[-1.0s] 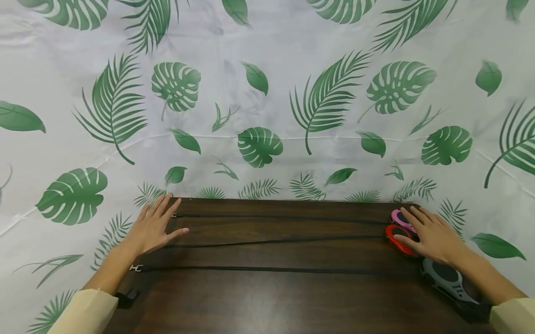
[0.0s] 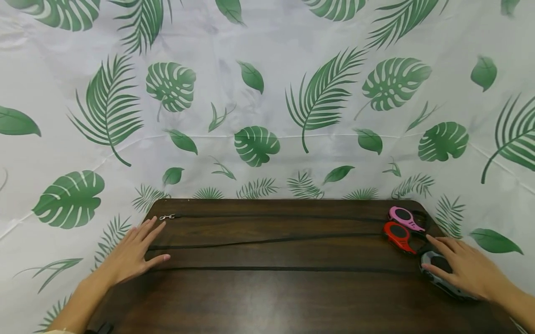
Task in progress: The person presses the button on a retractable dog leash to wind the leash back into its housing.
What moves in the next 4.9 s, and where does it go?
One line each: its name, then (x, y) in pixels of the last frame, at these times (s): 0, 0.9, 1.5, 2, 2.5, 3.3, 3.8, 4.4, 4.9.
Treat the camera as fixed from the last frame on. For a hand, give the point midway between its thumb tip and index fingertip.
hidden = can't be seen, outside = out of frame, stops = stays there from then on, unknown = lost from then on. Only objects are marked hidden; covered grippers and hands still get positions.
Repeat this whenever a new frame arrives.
gray retractable dog leash: (440, 272) (440, 272) (440, 272) (449, 277) (449, 277) (448, 274) (452, 267) (451, 260) (455, 254)
left hand: (171, 239) (161, 265) (154, 272) (150, 272) (151, 271) (149, 267) (151, 262) (149, 250) (147, 238)
right hand: (427, 251) (455, 272) (453, 283) (453, 283) (453, 282) (455, 278) (460, 265) (458, 245) (459, 236)

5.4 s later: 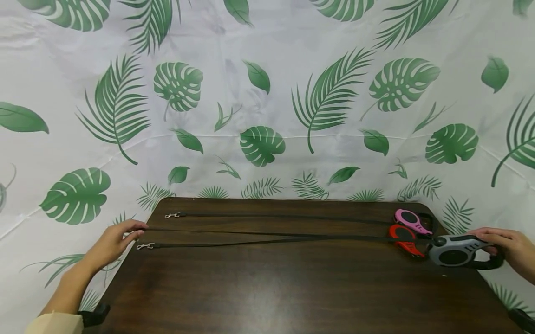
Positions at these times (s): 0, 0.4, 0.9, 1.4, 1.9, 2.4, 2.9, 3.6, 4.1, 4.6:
gray retractable dog leash: (461, 251) (462, 249) (463, 248) (462, 249) (454, 248) (445, 247) (433, 247) (416, 247) (409, 247) (400, 246)
left hand: (148, 230) (147, 233) (145, 233) (146, 233) (150, 232) (157, 232) (162, 231) (169, 232) (173, 232) (178, 232)
right hand: (471, 233) (470, 233) (470, 234) (471, 233) (463, 234) (451, 235) (442, 235) (426, 234) (421, 235) (410, 235)

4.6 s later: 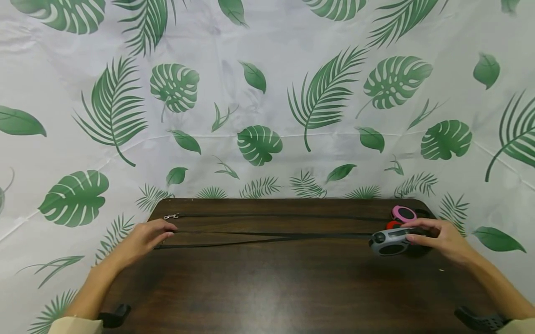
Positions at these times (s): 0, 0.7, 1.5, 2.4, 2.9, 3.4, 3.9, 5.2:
gray retractable dog leash: (397, 242) (386, 241) (374, 242) (363, 243) (355, 244) (345, 245) (341, 244) (327, 245)
left hand: (177, 233) (183, 233) (196, 233) (205, 235) (210, 237) (217, 237) (225, 238) (238, 243)
right hand: (407, 231) (396, 231) (384, 232) (373, 234) (365, 234) (355, 235) (351, 234) (337, 235)

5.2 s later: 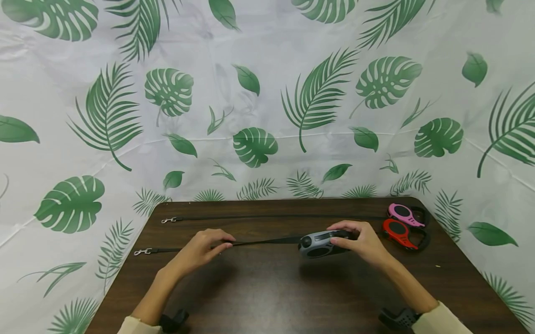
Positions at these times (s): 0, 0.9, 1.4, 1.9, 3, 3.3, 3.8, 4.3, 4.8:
gray retractable dog leash: (324, 244) (317, 245) (314, 246) (308, 247) (304, 249) (303, 248) (305, 248) (303, 252) (298, 263)
left hand: (235, 244) (250, 244) (260, 246) (267, 248) (282, 251) (281, 249) (285, 250) (290, 252) (288, 257)
right hand: (333, 234) (325, 235) (322, 236) (317, 238) (312, 240) (312, 239) (313, 238) (310, 242) (304, 252)

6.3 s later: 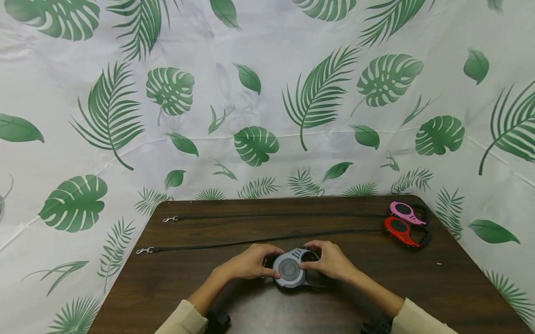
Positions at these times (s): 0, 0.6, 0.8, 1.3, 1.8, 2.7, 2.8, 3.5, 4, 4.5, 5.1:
left hand: (286, 264) (286, 263) (281, 259) (259, 251) (233, 244) (193, 238) (188, 238) (169, 246) (163, 249) stops
right hand: (304, 255) (305, 257) (308, 255) (323, 247) (344, 243) (385, 233) (388, 233) (404, 236) stops

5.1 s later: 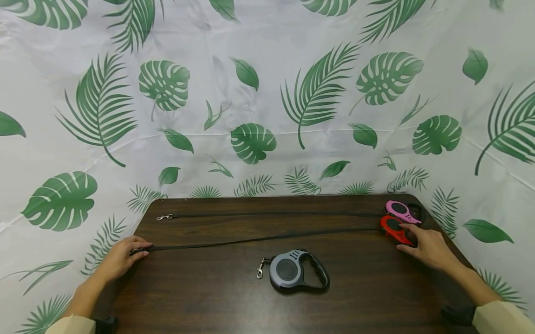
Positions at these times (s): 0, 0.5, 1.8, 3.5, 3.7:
red retractable dog leash: (400, 232) (401, 232) (406, 229) (418, 233) (418, 233)
left hand: (152, 250) (154, 249) (147, 240) (147, 234) (147, 235)
right hand: (401, 237) (401, 236) (408, 228) (424, 218) (423, 220)

